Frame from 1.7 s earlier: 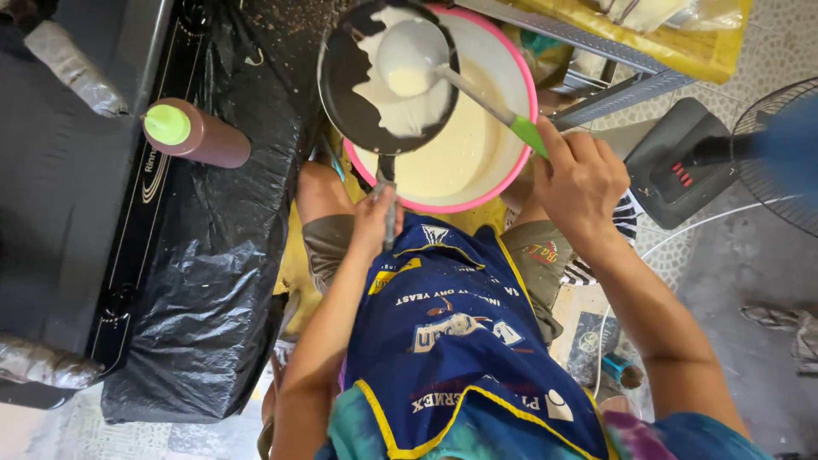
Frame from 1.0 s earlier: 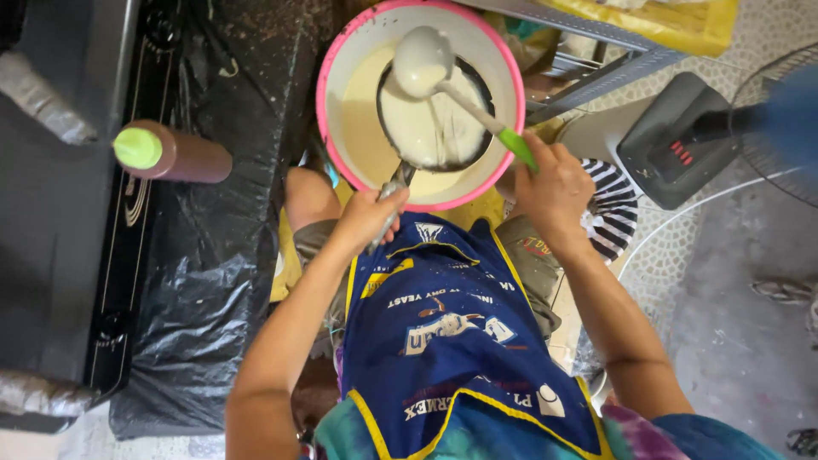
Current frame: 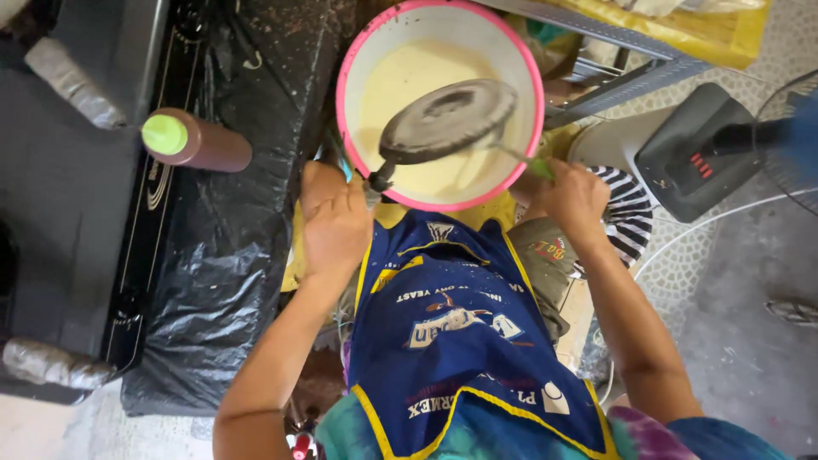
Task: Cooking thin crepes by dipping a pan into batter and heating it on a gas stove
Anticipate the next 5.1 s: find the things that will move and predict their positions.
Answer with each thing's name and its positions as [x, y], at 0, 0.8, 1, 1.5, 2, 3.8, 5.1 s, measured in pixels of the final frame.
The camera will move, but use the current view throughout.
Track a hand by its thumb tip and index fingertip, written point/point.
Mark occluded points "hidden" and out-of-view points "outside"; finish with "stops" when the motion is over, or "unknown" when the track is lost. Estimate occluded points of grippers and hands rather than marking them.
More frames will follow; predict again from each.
black frying pan with wrapped handle: [447, 121] [409, 105] [386, 80] [255, 2] outside [32, 51] [32, 51]
black frying pan with wrapped handle: [70, 83] [70, 83] [70, 83] [22, 12] outside outside [101, 202]
ladle with green handle: [511, 152] [478, 183] [484, 186] [499, 193] stops
left hand: [368, 197]/[351, 188] [374, 198]/[360, 200] [383, 198]/[373, 209] [289, 147]/[316, 181] [16, 44]/[70, 67] unknown
right hand: [546, 182]/[548, 165] [469, 188]/[473, 174] [298, 137]/[311, 130] outside [360, 10]/outside [660, 49]/outside [276, 178]/[279, 145]

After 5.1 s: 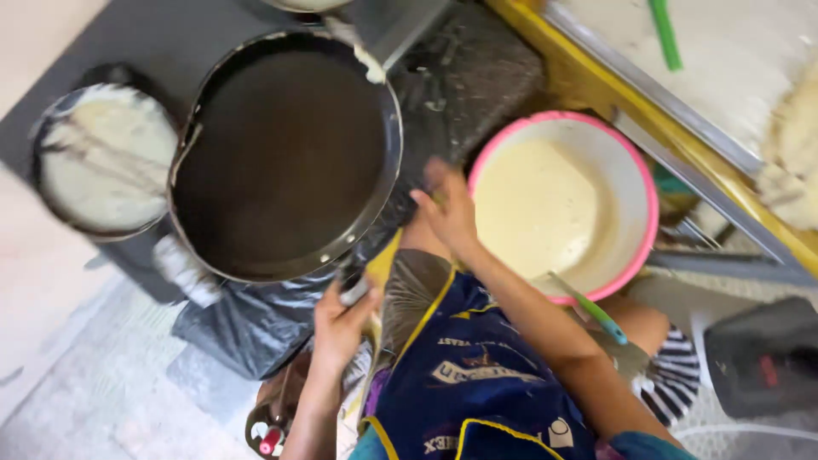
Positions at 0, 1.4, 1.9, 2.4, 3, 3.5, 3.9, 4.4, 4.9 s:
black frying pan with wrapped handle: [286, 156] [545, 191] [264, 116] [508, 129] [687, 333] [728, 398] [724, 393] [724, 381] [568, 186]
chocolate squeeze bottle with green cap: hidden [651, 278] [417, 111] stops
green spatula: [665, 33] [665, 33] [665, 33] [689, 213] [716, 404] [706, 451] [731, 386] [772, 451] [747, 137]
left hand: [381, 291]/[372, 280] [494, 296]/[475, 306] [377, 272]/[367, 273] [479, 249]/[473, 255] [602, 369]/[578, 369] [640, 403]/[610, 405] [640, 412]/[612, 405] [636, 397]/[608, 394] [511, 304]/[495, 308]
right hand: [415, 199]/[430, 174] [612, 284]/[652, 241] [395, 141]/[426, 87] [656, 67]/[659, 50] [694, 422]/[702, 409] [661, 457]/[670, 450] [669, 411]/[691, 398] outside [707, 201]/[738, 163]

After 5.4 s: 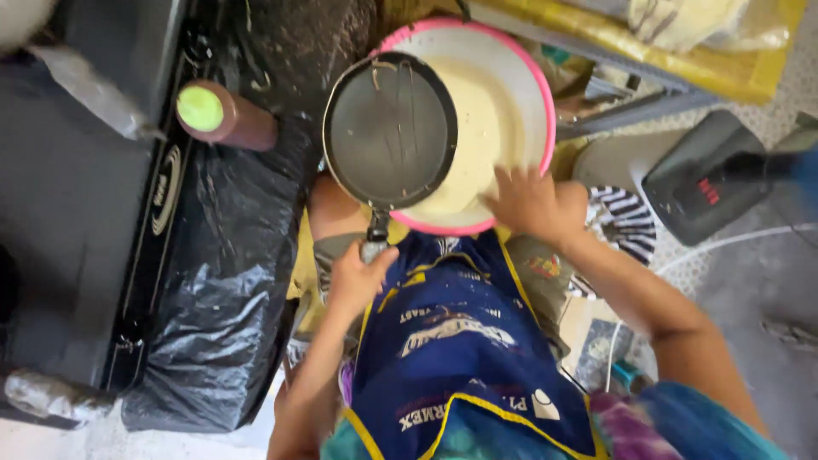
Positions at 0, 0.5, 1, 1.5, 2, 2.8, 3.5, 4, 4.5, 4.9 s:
black frying pan with wrapped handle: [390, 130] [411, 145] [443, 130] [415, 113] [480, 121] [503, 147] [464, 158] [437, 123] [435, 109] [438, 119]
ladle with green handle: [528, 200] [543, 177] [507, 169] [504, 114] [502, 160] [554, 129] [493, 193] [482, 144] [435, 123] [450, 200]
left hand: [396, 253]/[380, 262] [385, 234]/[360, 248] [406, 207]/[400, 226] [397, 208]/[406, 230] [451, 199]/[450, 222] [457, 244]/[449, 257] [381, 230]/[369, 218] [394, 226]/[375, 231] [400, 228]/[378, 229] [408, 227]/[382, 221]
right hand: [498, 187]/[503, 164] [599, 197]/[599, 193] [597, 225]/[587, 196] [590, 182]/[581, 152] [584, 224]/[573, 198] [609, 220]/[619, 187] [523, 219]/[533, 198] [516, 174]/[510, 154] [464, 155]/[463, 149] [494, 238]/[482, 215]

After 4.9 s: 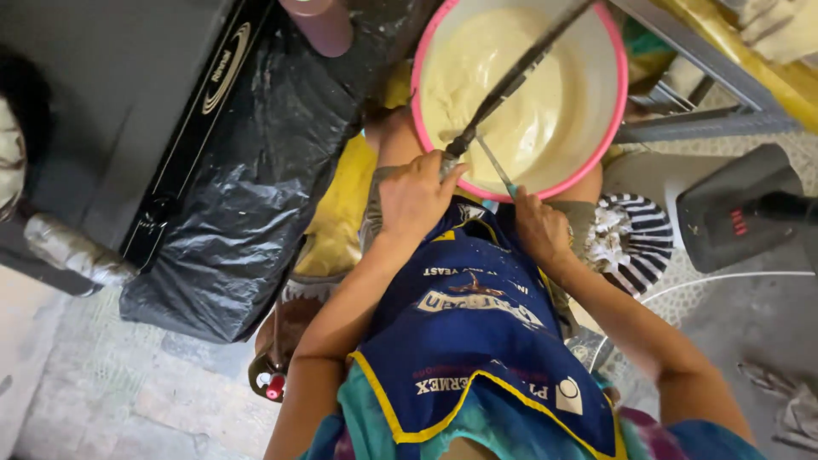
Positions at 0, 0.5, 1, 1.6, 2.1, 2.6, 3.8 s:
black frying pan with wrapped handle: [530, 61] [520, 51] [509, 55] [505, 68] [496, 63] [446, 60] outside
black frying pan with wrapped handle: [10, 160] [10, 160] [10, 160] [10, 160] [10, 160] [10, 160] [24, 66]
ladle with green handle: [495, 164] [517, 133] [561, 88] [521, 168] [564, 142] [558, 174] hidden
left hand: [465, 170]/[438, 159] [459, 174]/[430, 174] [456, 171]/[426, 182] [454, 180]/[425, 196] [446, 189]/[414, 209] [415, 205]/[406, 221] [38, 281]/[83, 278]
right hand: [528, 212]/[523, 186] [534, 169]/[532, 149] [572, 139]/[574, 120] [532, 213]/[536, 206] [567, 198]/[581, 178] [572, 191]/[569, 180] [162, 196]/[132, 192]

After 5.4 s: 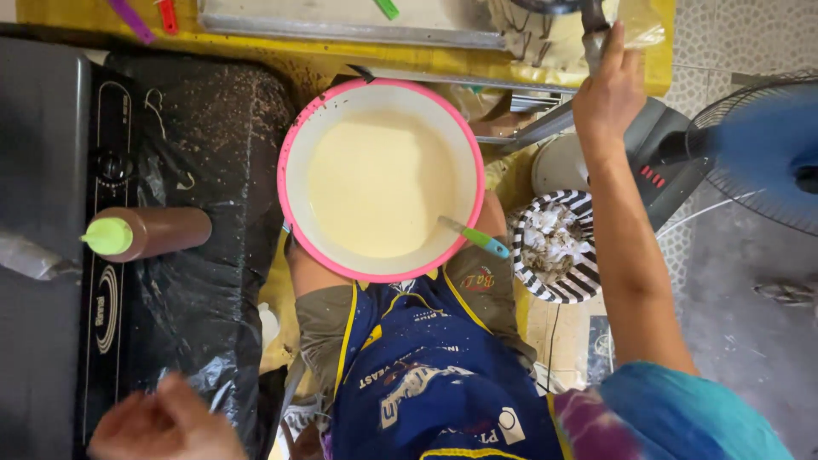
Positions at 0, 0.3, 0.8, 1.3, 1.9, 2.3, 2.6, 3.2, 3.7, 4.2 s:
black frying pan with wrapped handle: [552, 8] [410, 13] [33, 326] [183, 300] [385, 236] [370, 230] [346, 238] outside [285, 236] [333, 201]
ladle with green handle: [470, 234] [470, 234] [470, 234] [470, 234] [470, 234] [470, 234] [470, 234] [470, 234] [463, 231] [476, 200]
chocolate squeeze bottle with green cap: [148, 231] [148, 231] [210, 211] [283, 187] [469, 266] [448, 244] [394, 234] [187, 244] [170, 260] [170, 260]
right hand: [602, 80]/[621, 22] [455, 121]/[471, 112] [202, 258]/[212, 199] [277, 190]/[282, 132] [446, 290]/[462, 236] [419, 260]/[443, 214] [374, 256]/[392, 196] [195, 267]/[189, 201] [483, 229]/[489, 230] [541, 206]/[537, 199]

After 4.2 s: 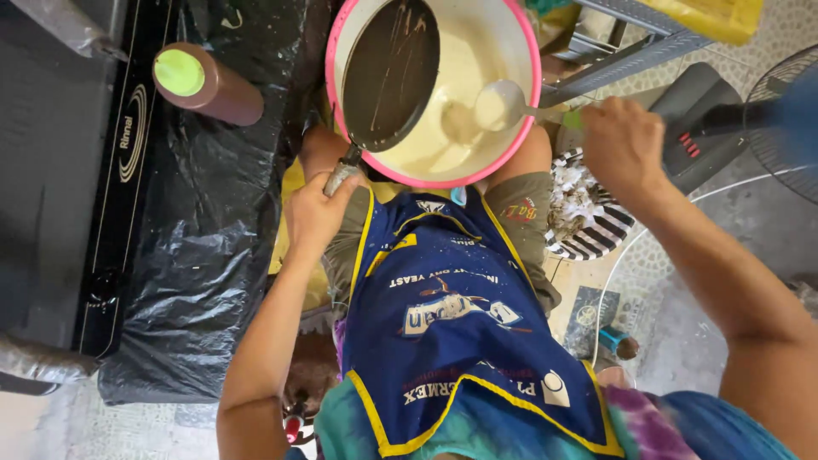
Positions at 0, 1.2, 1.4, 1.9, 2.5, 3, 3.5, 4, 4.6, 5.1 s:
black frying pan with wrapped handle: [64, 23] [64, 23] [64, 23] [64, 23] [64, 23] [64, 23] [64, 23] [64, 23] [64, 23] outside
black frying pan with wrapped handle: [391, 73] [391, 43] [411, 28] [462, 88] [477, 79] [437, 68] [461, 95] [443, 89] [409, 67] outside
ladle with green handle: [530, 111] [466, 38] [469, 73] [493, 66] [512, 46] [488, 78] [502, 144] [484, 161] [457, 173] [457, 173]
left hand: [356, 177]/[339, 180] [384, 158]/[397, 169] [402, 144]/[411, 156] [419, 164]/[412, 180] [421, 182]/[416, 195] [398, 172]/[393, 184] [370, 180]/[349, 159] [378, 176]/[356, 160] [393, 166]/[388, 181] [246, 89]/[275, 132]
right hand: [593, 131]/[590, 125] [560, 124]/[557, 90] [564, 154]/[560, 123] [555, 152]/[563, 117] [569, 145]/[580, 109] [544, 162]/[553, 131] [531, 176]/[533, 159] [514, 181]/[506, 172] [258, 56]/[276, 46] outside

